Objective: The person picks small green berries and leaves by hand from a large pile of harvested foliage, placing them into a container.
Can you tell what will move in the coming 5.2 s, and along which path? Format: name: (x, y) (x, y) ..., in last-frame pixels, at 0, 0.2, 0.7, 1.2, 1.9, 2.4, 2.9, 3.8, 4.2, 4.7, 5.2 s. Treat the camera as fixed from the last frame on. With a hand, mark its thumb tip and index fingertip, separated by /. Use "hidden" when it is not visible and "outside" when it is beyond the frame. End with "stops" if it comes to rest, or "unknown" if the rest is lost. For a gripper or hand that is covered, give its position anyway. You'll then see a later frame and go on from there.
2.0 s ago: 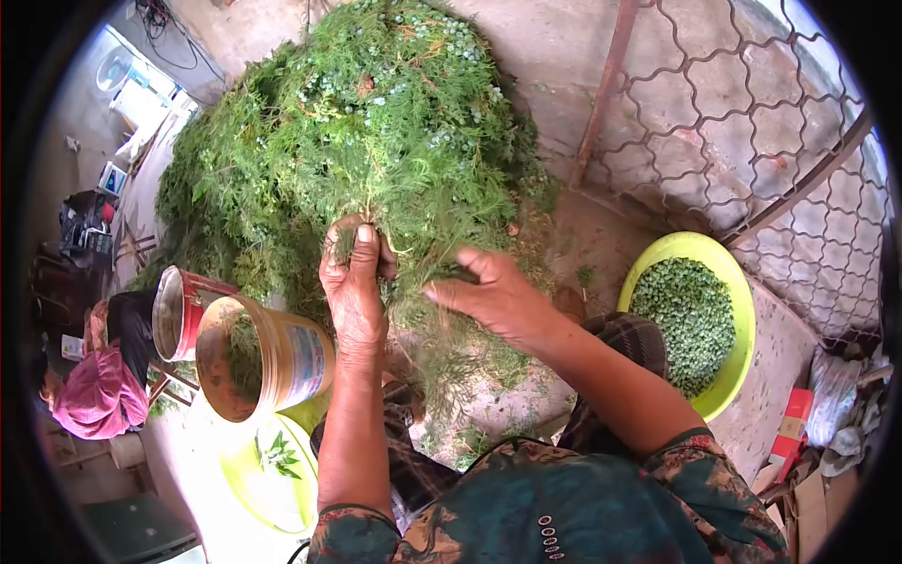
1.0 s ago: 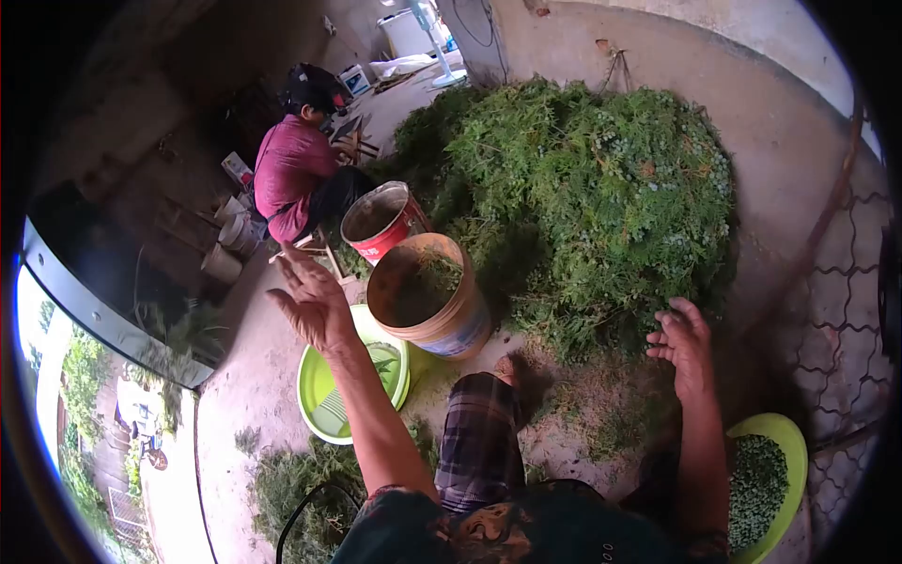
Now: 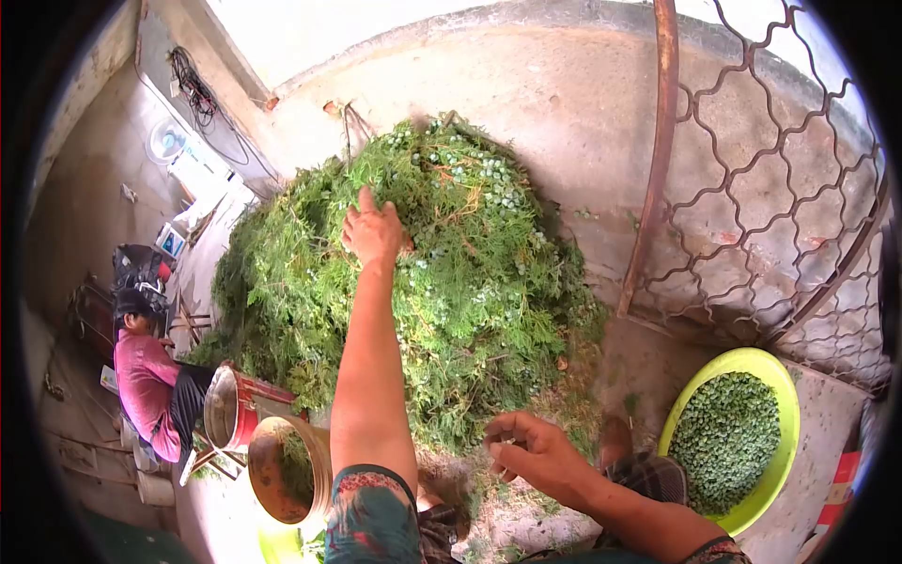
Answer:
cypress sprig with berries: hidden (389, 174) (391, 181) (355, 219) (473, 476) (468, 474) (473, 480) (470, 452) (452, 464) (467, 489) (466, 475)
left hand: (390, 203)/(369, 187) (392, 176)/(366, 164) (378, 162)/(372, 162) (306, 170)/(301, 181) (443, 439)/(446, 430) (449, 429)/(444, 424) (458, 443)/(449, 437) (436, 427)/(441, 418) (432, 435)/(430, 423) (461, 457)/(459, 460) (444, 454)/(425, 458)
right hand: (495, 447)/(488, 432) (491, 435)/(484, 424) (487, 432)/(480, 424) (506, 437)/(499, 431) (522, 446)/(517, 429) (487, 469)/(493, 457) (483, 467)/(484, 445) (499, 444)/(496, 430) (467, 477)/(474, 460) (498, 440)/(497, 442) (510, 445)/(503, 434)

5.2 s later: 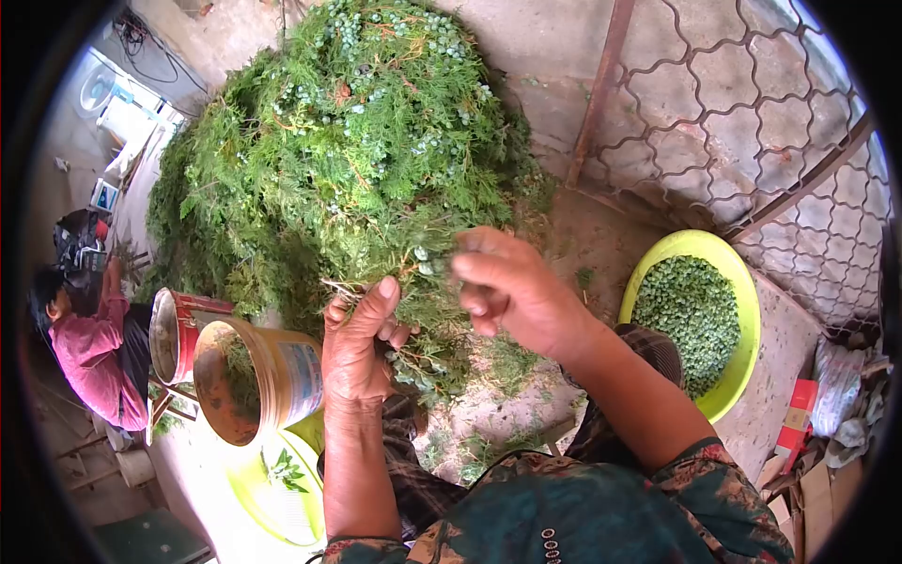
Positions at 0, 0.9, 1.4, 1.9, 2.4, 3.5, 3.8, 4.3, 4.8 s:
cypress sprig with berries: (419, 313) (451, 335) (435, 331) (452, 302) (440, 314) (435, 303) (453, 307) (442, 300) (440, 310)
handful of green berries: hidden hidden (507, 236) (490, 269) (475, 298) (487, 293) (488, 298) (491, 292) (494, 287)
left hand: (389, 283)/(367, 295) (427, 300)/(418, 299) (415, 289)/(399, 271) (473, 295)/(462, 264) (426, 268)/(417, 265) (460, 296)/(448, 276) (467, 301)/(465, 284) (462, 286)/(454, 277) (438, 286)/(430, 267)
right hand: (472, 251)/(460, 250) (482, 267)/(476, 254) (542, 208)/(497, 211) (496, 244)/(455, 257) (485, 251)/(455, 269) (497, 246)/(458, 262) (483, 264)/(460, 262) (478, 265)/(463, 265) (503, 255)/(483, 262)

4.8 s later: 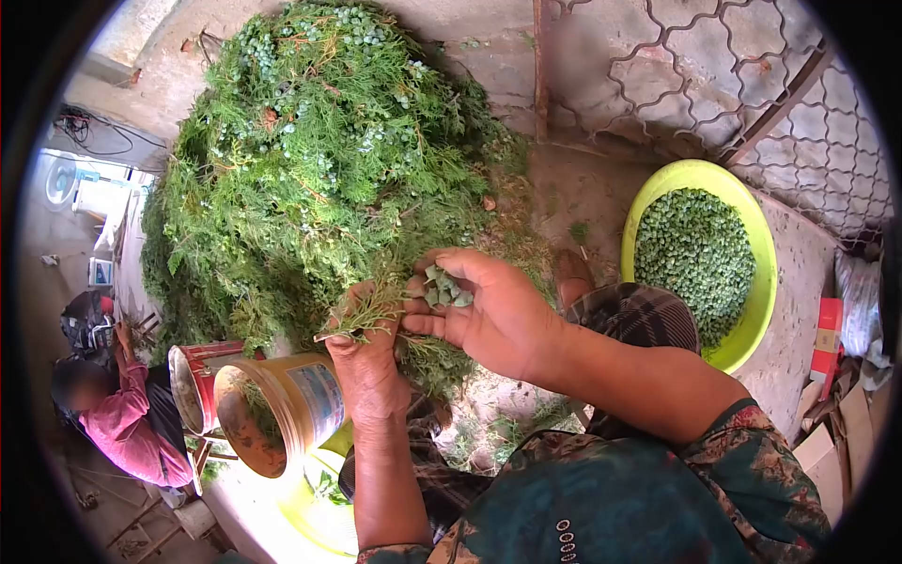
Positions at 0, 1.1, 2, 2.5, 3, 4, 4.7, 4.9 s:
cypress sprig with berries: (397, 324) (368, 331) (366, 349) (340, 362) (353, 364) (347, 353) (347, 358) (351, 362)
handful of green berries: hidden hidden hidden hidden hidden (418, 304) (427, 293) (430, 290)
left hand: (389, 300)/(377, 281) (290, 300)/(296, 295) (312, 316)/(298, 290) (291, 325)/(281, 299) (305, 318)/(296, 292) (288, 318)/(278, 292) (297, 318)/(286, 291) (316, 321)/(301, 291)
right hand: (448, 250)/(429, 262) (604, 265)/(600, 252) (384, 277)/(383, 284) (371, 336)/(375, 329) (363, 348)/(370, 337) (392, 273)/(381, 298) (371, 351)/(369, 333) (372, 321)/(377, 327)

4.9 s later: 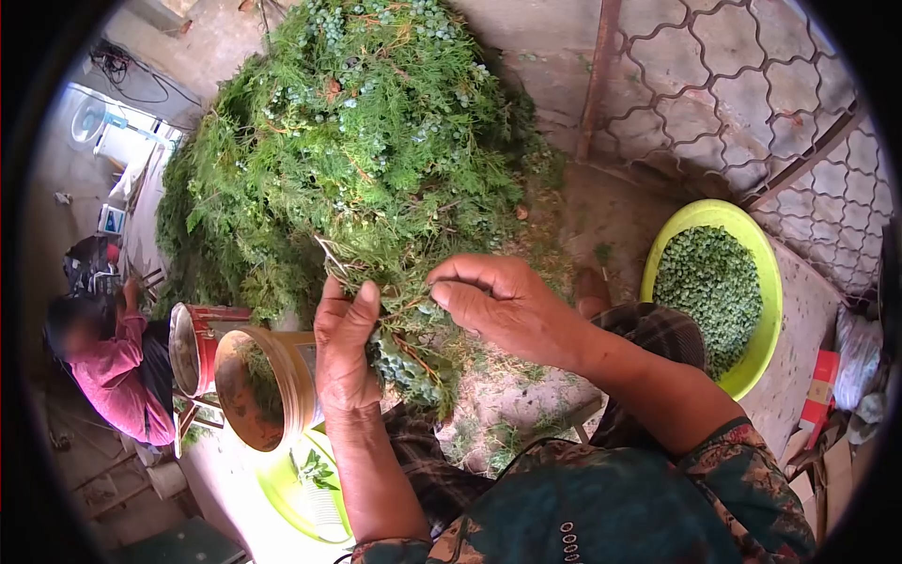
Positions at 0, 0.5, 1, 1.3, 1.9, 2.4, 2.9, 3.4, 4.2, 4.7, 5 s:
cypress sprig with berries: (404, 336) (429, 340) (421, 336) (432, 334) (430, 330) (427, 322) (429, 325) (422, 325) (429, 337) (411, 348) (415, 344)
handful of green berries: (501, 275) (504, 271) hidden hidden hidden (525, 255) (511, 266) hidden hidden (556, 224) (519, 270)
left hand: (375, 289)/(357, 259) (430, 310)/(399, 268) (407, 305)/(377, 268) (420, 304)/(389, 268) (414, 295)/(383, 263) (412, 296)/(380, 269) (405, 293)/(376, 270) (387, 299)/(363, 274) (405, 305)/(401, 290) (384, 305)/(380, 296) (393, 312)/(384, 293)
right hand: (440, 296)/(438, 304) (482, 242)/(473, 259) (462, 277)/(448, 254) (462, 278)/(454, 261) (458, 265)/(458, 271) (509, 220)/(497, 234) (489, 231)/(482, 252) (457, 279)/(466, 258) (450, 273)/(453, 277) (536, 199)/(523, 210) (496, 222)/(491, 244)

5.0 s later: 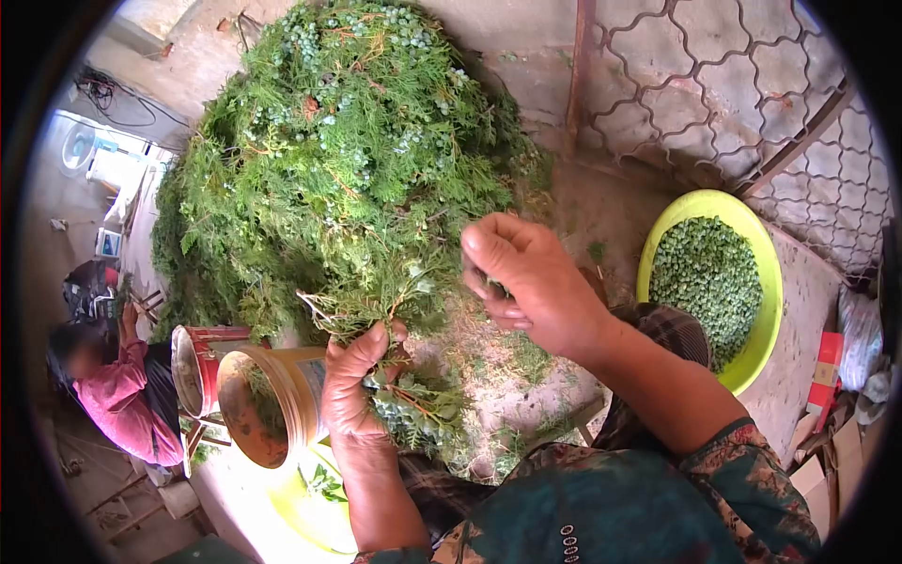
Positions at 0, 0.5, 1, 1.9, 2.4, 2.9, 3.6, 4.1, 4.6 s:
cypress sprig with berries: (402, 364) (419, 359) (418, 366) (368, 369) (404, 355) (418, 327) (418, 311) (399, 323) (403, 343)
handful of green berries: (498, 288) hidden hidden (569, 200) (485, 250) (462, 280) (460, 299) (462, 298) (482, 303)
left hand: (377, 334)/(369, 313) (402, 333)/(382, 302) (407, 328)/(384, 302) (343, 323)/(324, 308) (399, 311)/(385, 310) (445, 313)/(439, 295) (432, 307)/(419, 282) (413, 299)/(404, 283) (384, 300)/(372, 291)
right hand: (470, 240)/(468, 262) (435, 306)/(426, 280) (430, 309)/(419, 299) (566, 149)/(541, 161) (499, 200)/(454, 215) (466, 239)/(433, 245) (462, 261)/(433, 257) (461, 259)/(432, 258) (460, 264)/(447, 260)

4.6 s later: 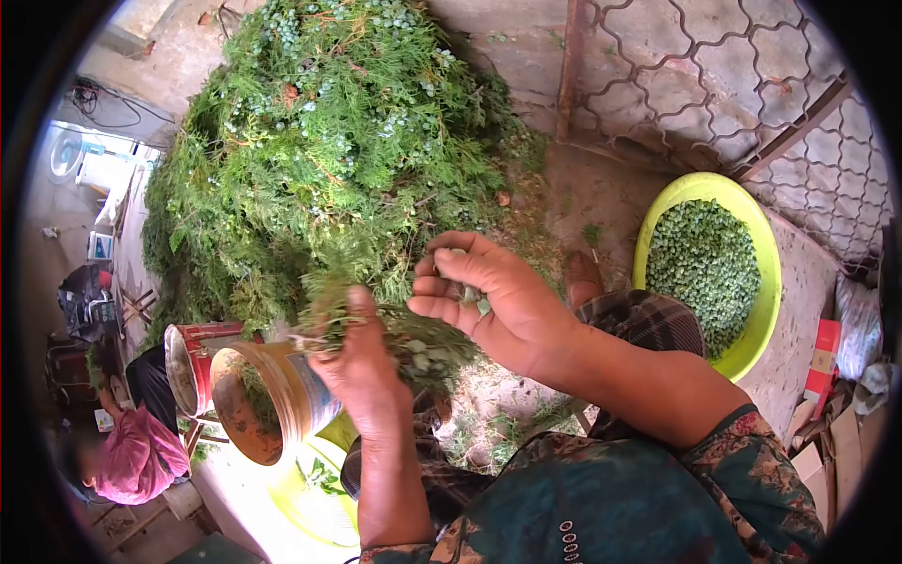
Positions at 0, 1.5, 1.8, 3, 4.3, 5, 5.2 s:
cypress sprig with berries: (388, 338) (407, 324) (409, 332) (417, 324) (417, 332) (434, 341) (432, 346)
handful of green berries: (471, 295) (464, 311) (464, 315) (465, 271) (449, 303) (457, 288) hidden
left hand: (367, 293)/(353, 284) (395, 282)/(392, 279) (388, 278)/(386, 277) (443, 299)/(428, 282) (409, 287)/(399, 276) (403, 281)/(410, 275) (390, 283)/(402, 279)
right hand: (446, 253)/(431, 248) (435, 271)/(419, 262) (432, 277)/(422, 271) (453, 260)/(437, 237) (444, 252)/(420, 262) (451, 252)/(437, 260) (436, 273)/(429, 265)

